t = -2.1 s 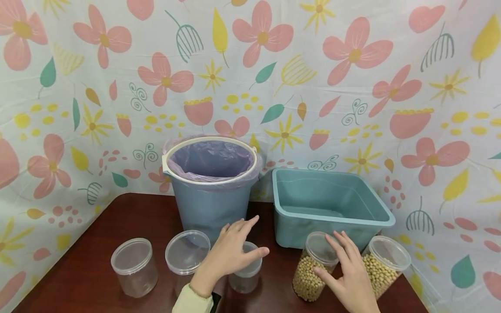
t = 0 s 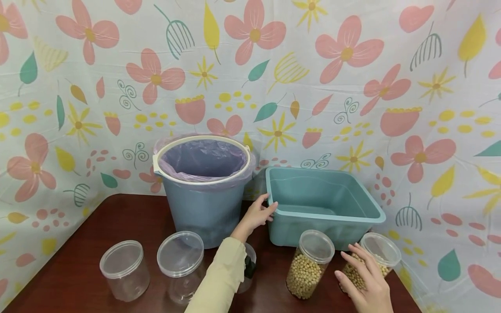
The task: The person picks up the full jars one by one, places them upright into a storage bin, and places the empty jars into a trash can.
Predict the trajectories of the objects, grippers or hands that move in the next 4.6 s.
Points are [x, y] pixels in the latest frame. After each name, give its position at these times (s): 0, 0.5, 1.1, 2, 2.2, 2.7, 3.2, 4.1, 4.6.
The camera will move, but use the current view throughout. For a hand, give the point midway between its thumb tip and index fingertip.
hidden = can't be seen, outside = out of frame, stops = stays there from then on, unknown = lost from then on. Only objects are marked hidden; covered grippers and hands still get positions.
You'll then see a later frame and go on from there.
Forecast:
clear lidded jar of soybeans: [370, 261] [370, 261] [370, 261] [367, 265] [368, 264] [377, 254] [386, 232] [376, 188] [351, 185]
right hand: [346, 261] [357, 265] [391, 247] [384, 248] [386, 247] [404, 236] [416, 210] [417, 164] [384, 166]

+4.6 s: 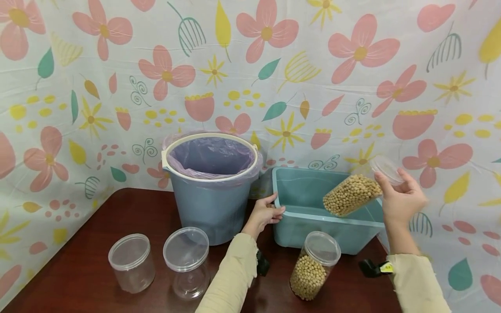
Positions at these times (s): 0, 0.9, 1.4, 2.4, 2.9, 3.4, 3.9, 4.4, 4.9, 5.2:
clear lidded jar of soybeans: [361, 188] [339, 203] [337, 208] stops
clear lidded jar of soybeans: [315, 266] [315, 266] [315, 266] [315, 266] [315, 266] [315, 266] [314, 266] [315, 264] [324, 252] [328, 244]
right hand: [395, 169] [351, 192] [347, 202] [347, 211] [335, 228] [325, 242] [326, 250] [331, 245] [343, 234] [349, 224]

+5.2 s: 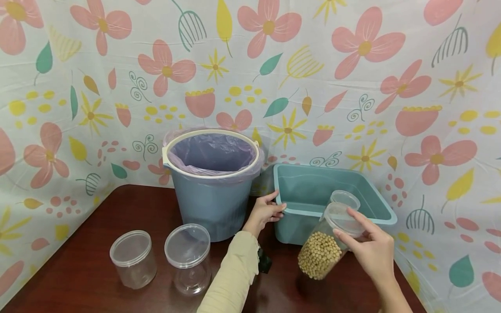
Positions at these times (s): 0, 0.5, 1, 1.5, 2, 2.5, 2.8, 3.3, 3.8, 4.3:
clear lidded jar of soybeans: [330, 242] [340, 217] [340, 196] [332, 185] [324, 185] [314, 192] [310, 196] [307, 201] stops
right hand: [351, 222] [365, 195] [370, 171] [363, 164] [348, 168] [328, 179] [321, 186] [315, 195] stops

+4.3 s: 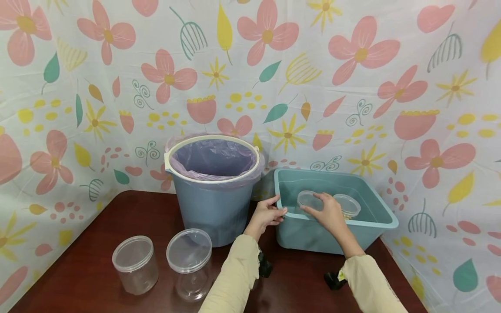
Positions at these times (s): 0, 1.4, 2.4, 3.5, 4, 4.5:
left hand: [292, 201] [288, 208] [268, 221] [226, 244] [207, 247] [188, 245]
right hand: [316, 201] [312, 193] [285, 173] [261, 160] stops

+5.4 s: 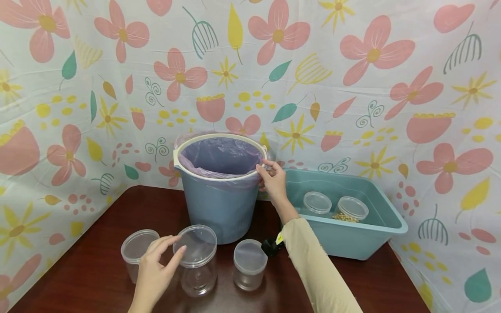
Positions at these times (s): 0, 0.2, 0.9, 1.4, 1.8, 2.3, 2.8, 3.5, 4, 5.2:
short wide empty clear jar: [139, 256] [139, 256] [139, 256] [143, 259] [145, 258] [147, 252] [146, 234] [151, 198] [154, 160] [212, 164]
left hand: [191, 243] [181, 242] [159, 243] [153, 248] [154, 248] [157, 241] [155, 225] [159, 192] [163, 162] [222, 163]

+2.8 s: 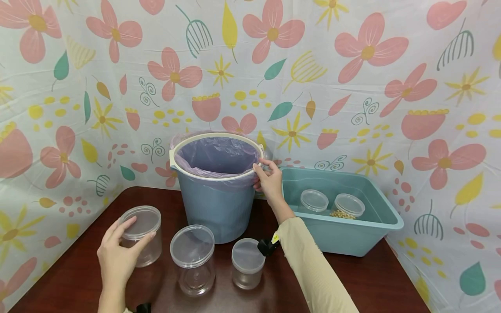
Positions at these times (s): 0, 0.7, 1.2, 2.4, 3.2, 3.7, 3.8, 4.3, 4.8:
short wide empty clear jar: [142, 236] [145, 199] [147, 161] [207, 163] hidden hidden hidden hidden hidden
left hand: [152, 226] [155, 193] [158, 163] [218, 163] [211, 171] [206, 184] [205, 187] [201, 210] [198, 231]

